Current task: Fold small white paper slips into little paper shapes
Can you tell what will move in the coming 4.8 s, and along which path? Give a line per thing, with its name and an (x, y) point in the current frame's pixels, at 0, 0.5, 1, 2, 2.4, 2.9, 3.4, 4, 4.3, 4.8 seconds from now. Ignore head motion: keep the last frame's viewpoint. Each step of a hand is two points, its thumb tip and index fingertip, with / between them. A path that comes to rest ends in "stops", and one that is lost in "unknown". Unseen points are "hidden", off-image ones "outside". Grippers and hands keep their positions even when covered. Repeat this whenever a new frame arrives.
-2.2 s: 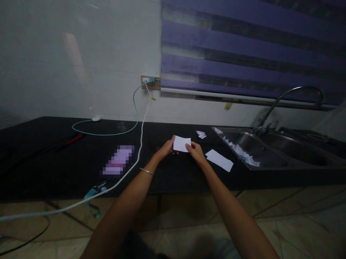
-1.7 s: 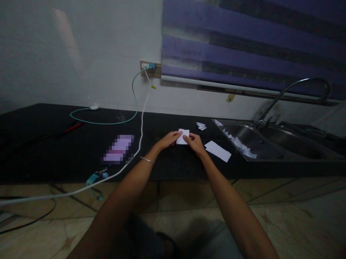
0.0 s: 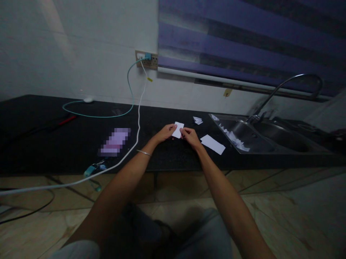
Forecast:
left hand: (179, 126)/(179, 131) (179, 127)/(179, 132) (180, 127)/(177, 135) (181, 129)/(174, 140) (180, 127)/(175, 138) (176, 123)/(173, 137) (177, 129)/(178, 128) (176, 125)/(177, 127) (176, 122)/(179, 134) (178, 129)/(178, 136)
right hand: (180, 129)/(181, 136) (181, 128)/(181, 137) (181, 128)/(182, 137) (183, 127)/(184, 135) (181, 129)/(183, 136) (179, 131)/(181, 138) (182, 128)/(183, 136) (182, 131)/(182, 128) (181, 131)/(181, 130) (178, 134)/(178, 132)

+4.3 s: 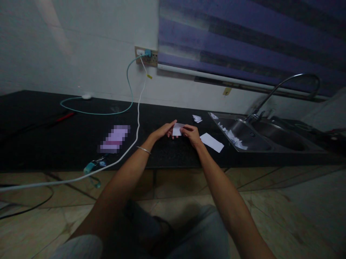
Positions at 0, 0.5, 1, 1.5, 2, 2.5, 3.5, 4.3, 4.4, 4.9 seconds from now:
left hand: (176, 120)/(178, 132) (177, 127)/(178, 134) (179, 129)/(180, 136) (180, 131)/(179, 129) (180, 127)/(177, 134) (180, 128)/(179, 134) (181, 129)/(178, 136) (179, 129)/(178, 128) (177, 127)/(175, 126) (175, 126)/(175, 126)

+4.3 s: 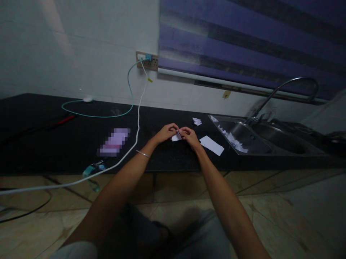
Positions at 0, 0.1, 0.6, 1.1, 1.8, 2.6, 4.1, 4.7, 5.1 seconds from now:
left hand: (178, 132)/(178, 131) (177, 129)/(175, 129) (175, 129)/(175, 129) (175, 127)/(176, 128) (179, 129)/(176, 136) (179, 129)/(176, 135) (179, 131)/(175, 137) (156, 125)/(149, 118) (150, 126)/(141, 120)

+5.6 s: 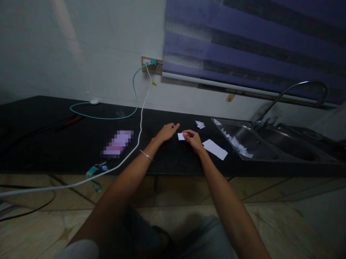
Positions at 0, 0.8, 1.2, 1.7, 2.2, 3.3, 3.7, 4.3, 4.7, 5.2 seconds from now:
left hand: (179, 126)/(175, 131) (180, 131)/(180, 137) (178, 131)/(179, 137) (180, 133)/(178, 140) (185, 136)/(181, 142) (184, 137)/(180, 144) (183, 136)/(179, 143) (182, 134)/(177, 141) (183, 135)/(179, 141) (179, 127)/(177, 139)

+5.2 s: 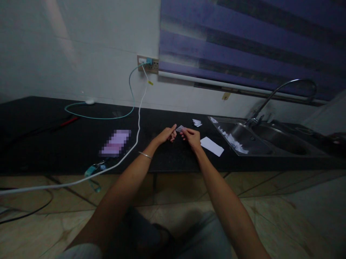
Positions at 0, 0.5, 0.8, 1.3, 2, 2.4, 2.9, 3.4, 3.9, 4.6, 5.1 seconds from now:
left hand: (176, 125)/(175, 137) (180, 131)/(176, 136) (180, 133)/(177, 137) (178, 131)/(177, 134) (179, 129)/(175, 135) (178, 130)/(175, 135) (177, 131)/(175, 136) (180, 132)/(177, 139) stops
right hand: (182, 129)/(181, 130) (182, 132)/(181, 127) (181, 132)/(181, 131) (181, 132)/(180, 132) (179, 136)/(175, 135) (180, 134)/(177, 130) (178, 134)/(178, 136) (179, 133)/(179, 135) stops

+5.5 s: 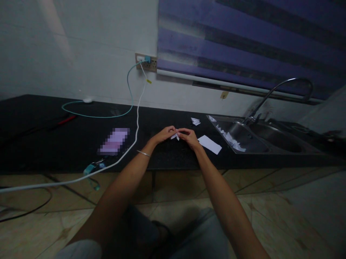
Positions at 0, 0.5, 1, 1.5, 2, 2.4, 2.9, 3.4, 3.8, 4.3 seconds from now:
white paper slip: (176, 135) (178, 139) (176, 129) (176, 129) (177, 130) (177, 130) (177, 130) (177, 130) (175, 130) (172, 128)
left hand: (178, 132)/(176, 134) (179, 137)/(174, 142) (177, 130)/(175, 135) (176, 130)/(174, 136) (179, 132)/(176, 138) (180, 133)/(176, 139) (179, 133)/(176, 138) (178, 133)/(174, 139) (177, 133)/(174, 138) (178, 129)/(176, 135)

